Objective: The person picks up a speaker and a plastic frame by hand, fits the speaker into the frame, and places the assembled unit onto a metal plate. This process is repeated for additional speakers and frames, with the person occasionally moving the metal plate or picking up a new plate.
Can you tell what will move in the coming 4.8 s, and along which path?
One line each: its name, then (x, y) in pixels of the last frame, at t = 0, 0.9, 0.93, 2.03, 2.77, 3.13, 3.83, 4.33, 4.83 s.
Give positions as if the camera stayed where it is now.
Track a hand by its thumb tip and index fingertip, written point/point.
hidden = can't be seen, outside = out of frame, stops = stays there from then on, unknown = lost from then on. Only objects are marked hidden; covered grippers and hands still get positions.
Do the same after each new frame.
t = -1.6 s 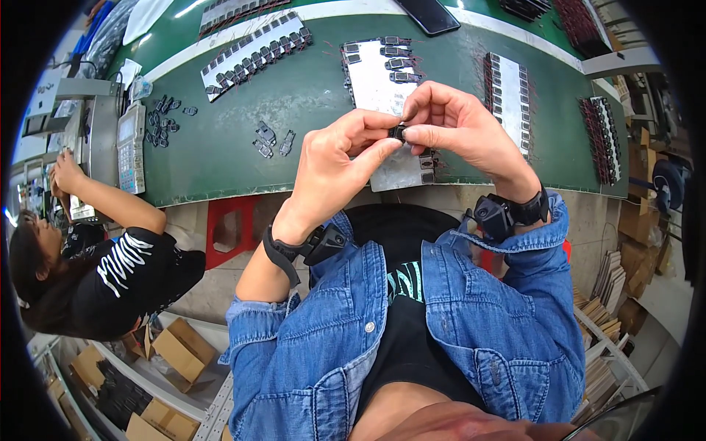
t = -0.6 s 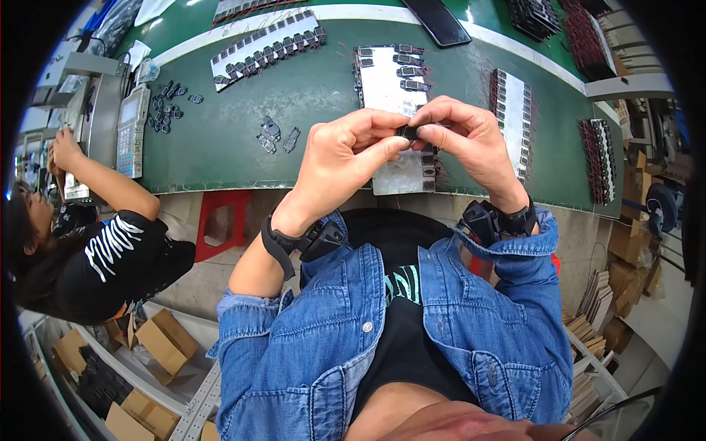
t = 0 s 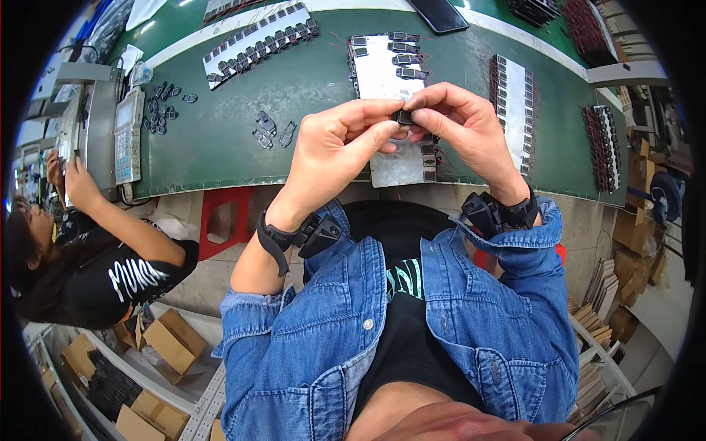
black plastic frame: (403, 117) (359, 112) (357, 106) (405, 91) (409, 83) stops
small wired speaker: (406, 117) (364, 110) (362, 104) (409, 92) (408, 83) stops
black plastic frame: (288, 133) (288, 133) (288, 133) (288, 133) (288, 131) (303, 114) (399, 132) (397, 136) (402, 137)
small wired speaker: hidden (421, 98) (421, 97) (481, 107) (476, 117) (456, 124) (410, 127) (401, 135) (406, 137)
left hand: (393, 126)/(400, 106) (354, 127)/(354, 122) (352, 120)/(353, 114) (395, 98)/(396, 86) (280, 138)/(276, 132) (303, 129)/(302, 117) (395, 147)/(400, 120) stops
right hand: (419, 119)/(407, 109) (434, 112)/(430, 90) (434, 110)/(430, 87) (486, 115)/(490, 107) (483, 121)/(476, 106) (463, 128)/(457, 113) (423, 134)/(419, 118) (414, 134)/(411, 128) (414, 143)/(411, 130)

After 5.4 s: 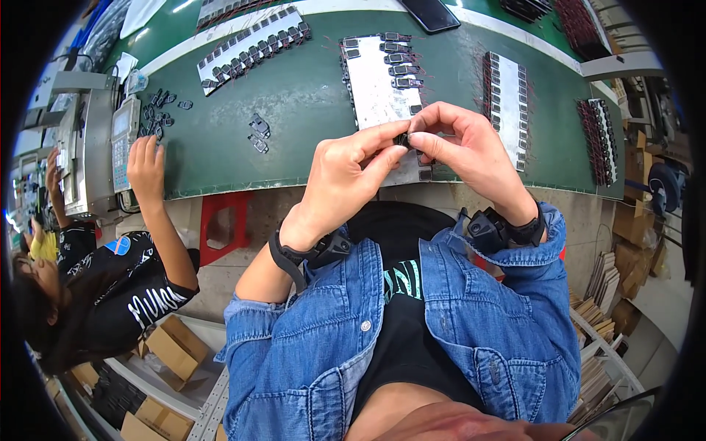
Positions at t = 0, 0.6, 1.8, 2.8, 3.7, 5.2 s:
black plastic frame: (402, 139) (403, 141) (390, 128) (397, 101) (401, 93) (401, 93)
small wired speaker: (405, 139) (407, 141) (392, 130) (396, 102) (399, 94) (399, 94)
black plastic frame: (259, 130) (259, 130) (259, 130) (259, 130) (259, 130) (302, 108)
small wired speaker: (415, 109) (415, 109) (415, 109) (415, 109) (414, 102) (389, 103)
left hand: (397, 153)/(405, 123) (398, 153)/(398, 131) (377, 127)/(382, 114) (394, 100)/(393, 90) unknown
right hand: (414, 138)/(411, 134) (408, 138)/(410, 125) (497, 105)/(486, 86) (432, 117)/(428, 102) (428, 110)/(423, 97) (402, 104)/(393, 95)

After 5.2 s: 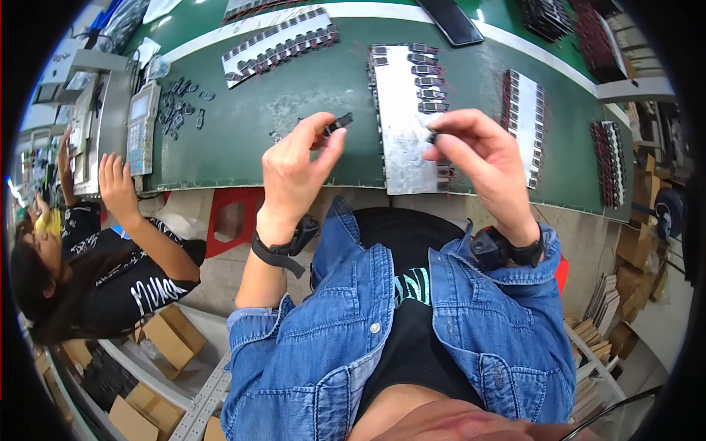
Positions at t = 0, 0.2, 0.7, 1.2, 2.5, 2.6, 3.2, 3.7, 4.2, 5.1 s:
black plastic frame: (339, 122) (400, 130) (411, 134) (413, 143) (394, 82) (400, 84) (456, 145) (449, 130) stops
small wired speaker: (432, 136) (420, 130) (415, 134) (417, 144) (399, 82) (404, 84) (458, 145) (446, 129) stops
black plastic frame: (310, 127) (310, 127) (310, 127) (310, 127) (310, 127) (310, 127) (310, 127) (310, 127) (312, 127) (417, 160)
small wired speaker: hidden hidden hidden hidden (449, 132) (449, 134) (507, 150) (519, 153) (498, 142) (463, 135)
left hand: (340, 138)/(336, 124) (392, 141)/(393, 118) (406, 147)/(407, 122) (408, 155)/(410, 134) (383, 85)/(381, 79) (389, 89)/(389, 83) (448, 148)/(448, 144) (372, 129)/(366, 118) (316, 128)/(307, 120) (434, 156)/(437, 124)
right hand: (446, 139)/(437, 126) (432, 134)/(426, 121) (429, 141)/(425, 129) (428, 144)/(426, 129) (456, 139)/(454, 125) (458, 142)/(456, 127) (515, 158)/(519, 149) (524, 161)/(525, 146) (503, 145)/(500, 135) (469, 144)/(465, 136)

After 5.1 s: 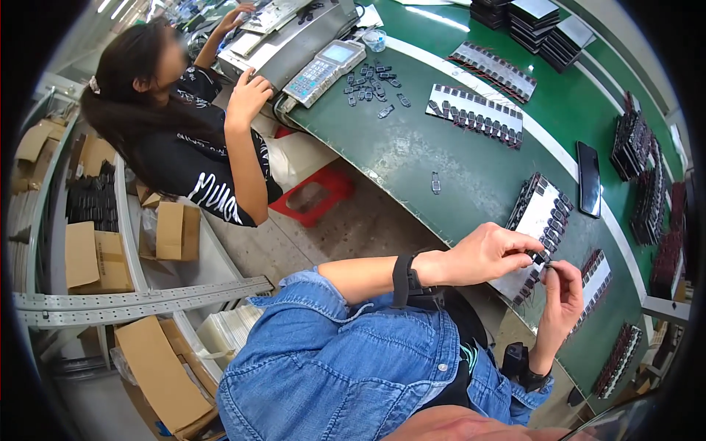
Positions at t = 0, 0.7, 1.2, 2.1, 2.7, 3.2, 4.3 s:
black plastic frame: (536, 257) (523, 252) (523, 258) (523, 272) (513, 289) (528, 252) (535, 267)
small wired speaker: (547, 265) (528, 254) (526, 260) (525, 274) (513, 291) (530, 253) (532, 265)
small wired speaker: (525, 277) (525, 277) (525, 277) (525, 277) (525, 277) (523, 272) (563, 297)
left hand: (526, 265)/(540, 247) (520, 262)/(533, 247) (519, 265)/(529, 253) (521, 277)/(529, 268) (505, 283)/(510, 276) (521, 248)/(524, 243) (525, 262)/(526, 252)
right hand: (547, 274)/(548, 266) (539, 262)/(543, 253) (537, 269)/(539, 261) (531, 285)/(536, 277) (524, 298)/(531, 288) (537, 283)/(545, 274) (565, 308)/(572, 295)

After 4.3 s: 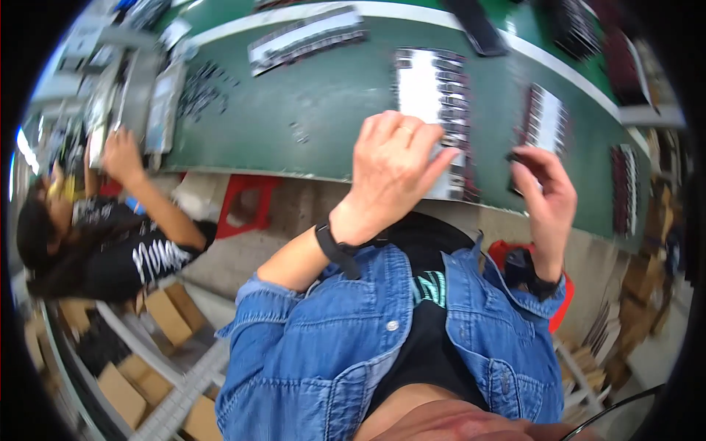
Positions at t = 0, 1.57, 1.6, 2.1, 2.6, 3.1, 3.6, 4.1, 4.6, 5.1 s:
black plastic frame: (299, 132) (444, 155) (446, 157) (449, 164) (449, 164) (453, 168) (442, 173) (445, 179) (436, 156) (456, 171)
small wired speaker: (513, 157) (454, 159) (455, 161) (455, 167) (455, 165) (457, 170) (446, 175) (449, 179) (441, 155) (458, 172)
small wired speaker: hidden hidden hidden hidden hidden hidden hidden hidden (457, 176) (523, 166)
left hand: (436, 147)/(428, 137) (443, 172)/(447, 148) (444, 173)/(448, 149) unknown
right hand: (516, 169)/(517, 151) (465, 162)/(463, 152) (466, 164)/(464, 154) (464, 168)/(462, 161) (467, 168)/(467, 153) (461, 170)/(455, 156) (456, 176)/(451, 145) (452, 188)/(452, 160) (468, 188)/(470, 170) (512, 179)/(521, 171)

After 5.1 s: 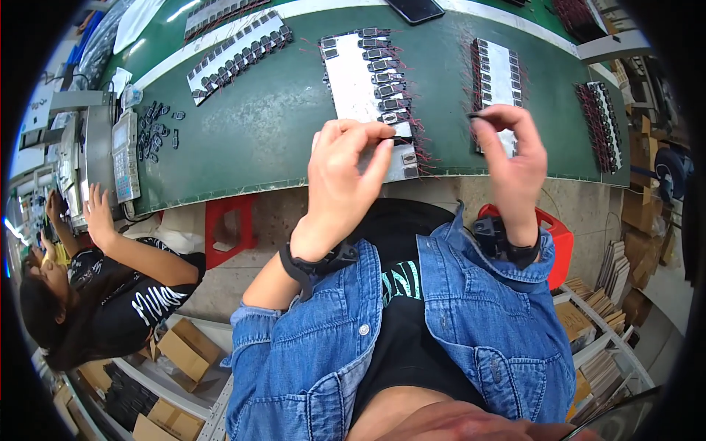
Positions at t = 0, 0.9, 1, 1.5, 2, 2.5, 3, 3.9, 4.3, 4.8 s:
small wired speaker: (474, 115) (484, 107) (476, 104) (491, 105) (473, 111) (475, 114) (473, 110) (457, 110) (399, 117) (384, 77)
pile of black plastic frames: (153, 130) (153, 130) (153, 130) (153, 130) (162, 132) (208, 147) (223, 140) (209, 137) stops
black plastic frame: hidden hidden hidden hidden hidden hidden hidden (275, 107) (306, 80) (378, 77)
left hand: (382, 148)/(379, 133) (323, 44)/(323, 35) (323, 43)/(324, 34) (223, 80)/(210, 73) (182, 113)/(165, 101) (234, 131)/(216, 112) (225, 105)/(222, 101) (275, 117)/(277, 97) (297, 89)/(297, 69) (361, 86)/(369, 74)
right hand: (465, 132)/(473, 120) (490, 111)/(485, 101) (483, 108)/(477, 98) (492, 108)/(488, 100) (480, 117)/(477, 109) (483, 116)/(479, 110) (484, 113)/(479, 103) (465, 112)/(458, 103) (418, 123)/(409, 105) (402, 86)/(395, 74)

